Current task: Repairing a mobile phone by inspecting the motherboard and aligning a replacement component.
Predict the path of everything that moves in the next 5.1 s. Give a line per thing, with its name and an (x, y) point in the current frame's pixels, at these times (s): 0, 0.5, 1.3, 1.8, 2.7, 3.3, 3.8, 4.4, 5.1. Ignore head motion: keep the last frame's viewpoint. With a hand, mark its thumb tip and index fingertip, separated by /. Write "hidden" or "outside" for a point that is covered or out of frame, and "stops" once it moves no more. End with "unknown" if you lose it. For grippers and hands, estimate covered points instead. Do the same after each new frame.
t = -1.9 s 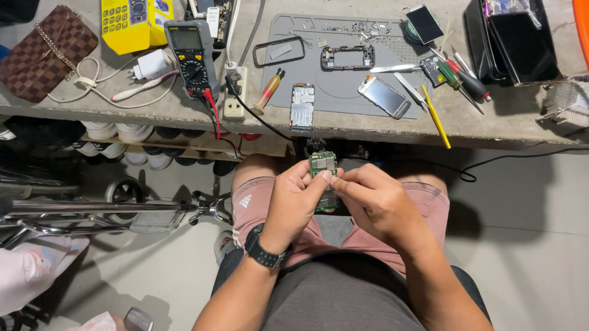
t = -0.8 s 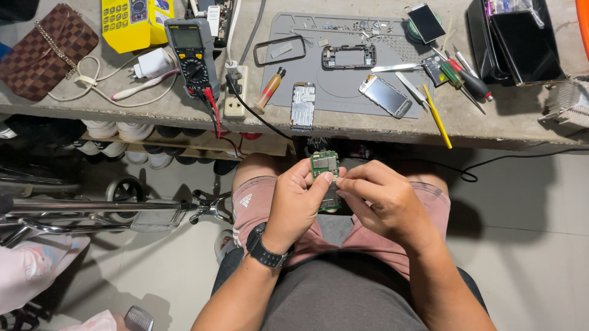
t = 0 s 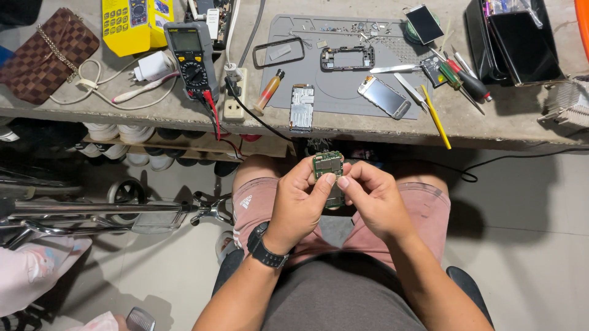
green phone motherboard: (330, 179) (340, 173) (338, 171) (343, 175) (339, 180) (316, 184) (253, 202) (220, 228) (211, 248)
left hand: (336, 174)/(340, 160) (332, 174)/(337, 178) (341, 179)/(339, 176) (343, 186)/(343, 179) (335, 192)/(337, 190) (313, 198)/(314, 194) (246, 209)/(250, 219) (213, 235)/(219, 246) (198, 252)/(211, 269)
right hand: (340, 178)/(341, 191) (352, 172)/(355, 186) (349, 172)/(347, 183) (348, 174)/(357, 138) (346, 178)/(356, 152) (321, 182)/(329, 154) (263, 201)/(256, 169) (234, 219)/(216, 192) (214, 239)/(194, 206)

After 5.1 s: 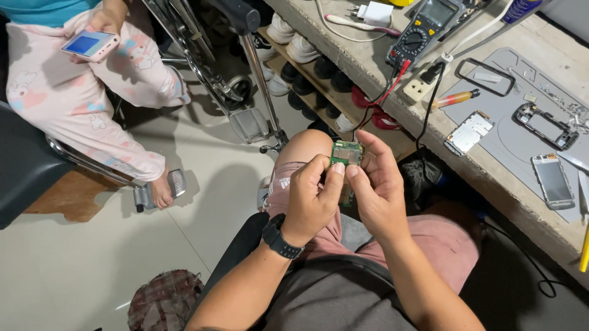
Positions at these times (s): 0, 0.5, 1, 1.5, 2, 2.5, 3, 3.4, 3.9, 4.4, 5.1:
green phone motherboard: (344, 171) (350, 163) (376, 159) (419, 167) (417, 168) (414, 167) (413, 164) (400, 153) (337, 126) (314, 138) (285, 148)
left hand: (336, 165)/(331, 185) (345, 156)/(339, 175) (373, 148)/(361, 168) (416, 170)/(401, 182) (413, 174)/(401, 182) (414, 174)/(402, 180) (408, 172)/(398, 178) (403, 154)/(391, 164) (334, 126)/(333, 140) (316, 127)/(319, 138) (284, 141)/(287, 146)
right hand: (350, 167)/(359, 132) (357, 163)/(352, 168) (386, 166)/(382, 165) (429, 175)/(423, 175) (423, 178)/(416, 186) (415, 178)/(415, 183) (419, 173)/(418, 175) (410, 161)/(403, 165) (348, 131)/(346, 129) (322, 144)/(326, 142) (299, 145)/(299, 154)

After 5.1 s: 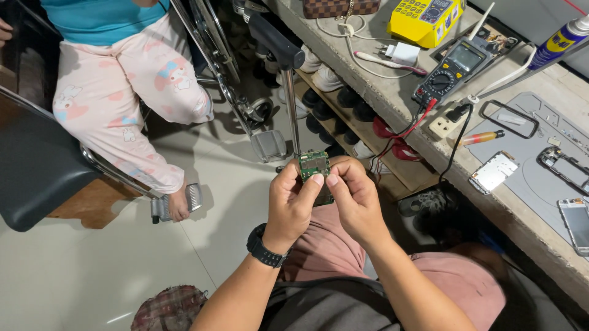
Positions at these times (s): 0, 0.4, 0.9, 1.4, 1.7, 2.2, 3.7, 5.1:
green phone motherboard: (317, 177) (320, 174) (326, 175) (332, 177) (339, 179) (356, 180) (323, 182) (331, 182)
left hand: (318, 171)/(320, 176) (322, 169)/(325, 171) (328, 172)/(330, 173) (334, 174)/(333, 181) (339, 176)/(343, 181) (359, 176)/(361, 184) (330, 180)/(331, 180) (335, 178)/(338, 182)
right hand: (329, 175)/(329, 183) (334, 172)/(331, 180) (336, 175)/(336, 182) (342, 180)/(344, 188) (348, 181)/(349, 189) (366, 183)/(369, 188) (335, 183)/(335, 180) (342, 184)/(342, 186)

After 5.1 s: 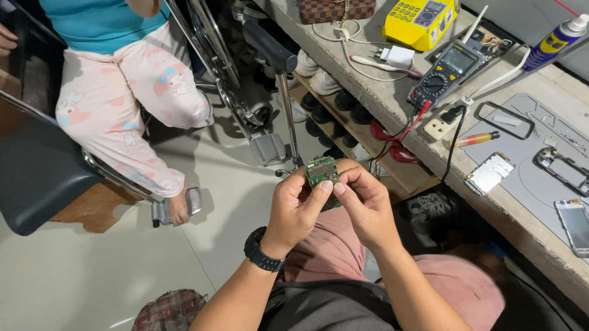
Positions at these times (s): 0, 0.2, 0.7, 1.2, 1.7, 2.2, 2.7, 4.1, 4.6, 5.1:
green phone motherboard: (324, 183) (329, 184) (345, 185) (333, 184) (327, 180) (320, 182) (345, 177) (325, 180) (357, 187) (406, 180)
left hand: (328, 179)/(331, 184) (332, 178)/(337, 183) (347, 183)/(352, 183) (336, 179)/(340, 181) (329, 183)/(328, 186) (319, 172)/(328, 179) (350, 168)/(354, 174) (328, 177)/(332, 181) (361, 176)/(365, 186) (409, 173)/(402, 189)
right hand: (335, 185)/(336, 188) (340, 189)/(342, 193) (353, 190)/(358, 196) (339, 186)/(344, 192) (335, 185)/(338, 190) (331, 185)/(337, 191) (353, 180)/(357, 187) (332, 182)/(338, 191) (363, 190)/(369, 199) (428, 191)/(412, 191)

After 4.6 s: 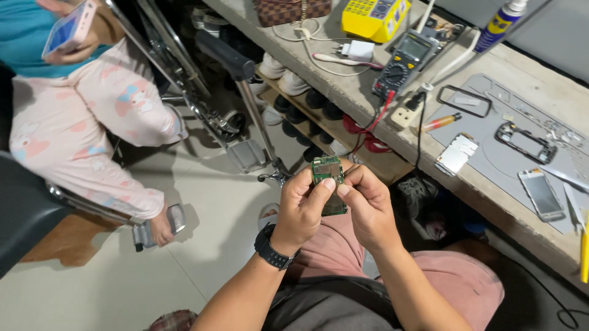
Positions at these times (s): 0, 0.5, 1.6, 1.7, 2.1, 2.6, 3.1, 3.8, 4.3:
green phone motherboard: (329, 186) (375, 173) (403, 181) (404, 177) (411, 185) (414, 195) (420, 214) (430, 223) (424, 215)
left hand: (331, 174)/(337, 184) (377, 166)/(373, 182) (412, 189)/(399, 196) (408, 185)/(392, 193) (412, 189)/(409, 190) (430, 213)/(422, 200) (421, 227)/(404, 200) (424, 231)/(424, 210) (432, 231)/(422, 203)
right hand: (336, 188)/(343, 196) (399, 180)/(385, 182) (419, 182)/(410, 195) (418, 181)/(409, 190) (415, 191)/(419, 185) (419, 199)/(423, 189) (440, 207)/(431, 203) (446, 233)/(440, 220) (440, 225)/(428, 217)

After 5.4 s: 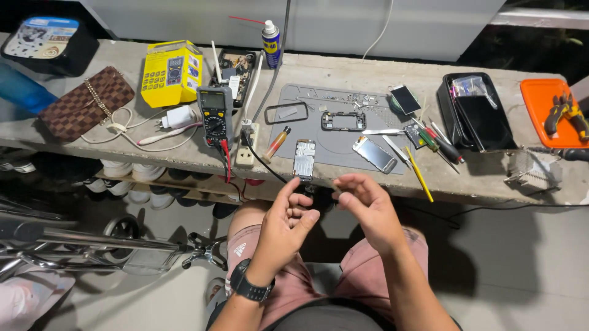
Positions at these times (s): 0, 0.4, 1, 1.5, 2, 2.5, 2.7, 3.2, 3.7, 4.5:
green phone motherboard: (324, 191) (310, 200) (266, 210) (234, 231) (243, 226) (241, 234) (245, 231) (244, 231) stops
silver metal phone plate with dark reverse: (304, 159) (304, 159) (304, 159) (302, 161) (306, 156) (322, 147) (297, 180) (274, 220) (270, 223) (274, 229)
left hand: (314, 213)/(296, 181) (309, 198)/(308, 183) (256, 201)/(268, 193) (228, 224)/(235, 214) (244, 219)/(240, 209) (249, 220)/(247, 217) (254, 219)/(250, 217) (259, 216)/(251, 208) (254, 217)/(244, 209) (261, 219)/(250, 212)
right hand: (341, 196)/(341, 178) (315, 215)/(315, 197) (294, 205)/(291, 196) (284, 168)/(300, 145) (306, 166)/(306, 142) (330, 156)/(324, 135) (300, 184)/(300, 162) (280, 219)/(276, 202) (282, 212)/(271, 211) (278, 219)/(263, 216)

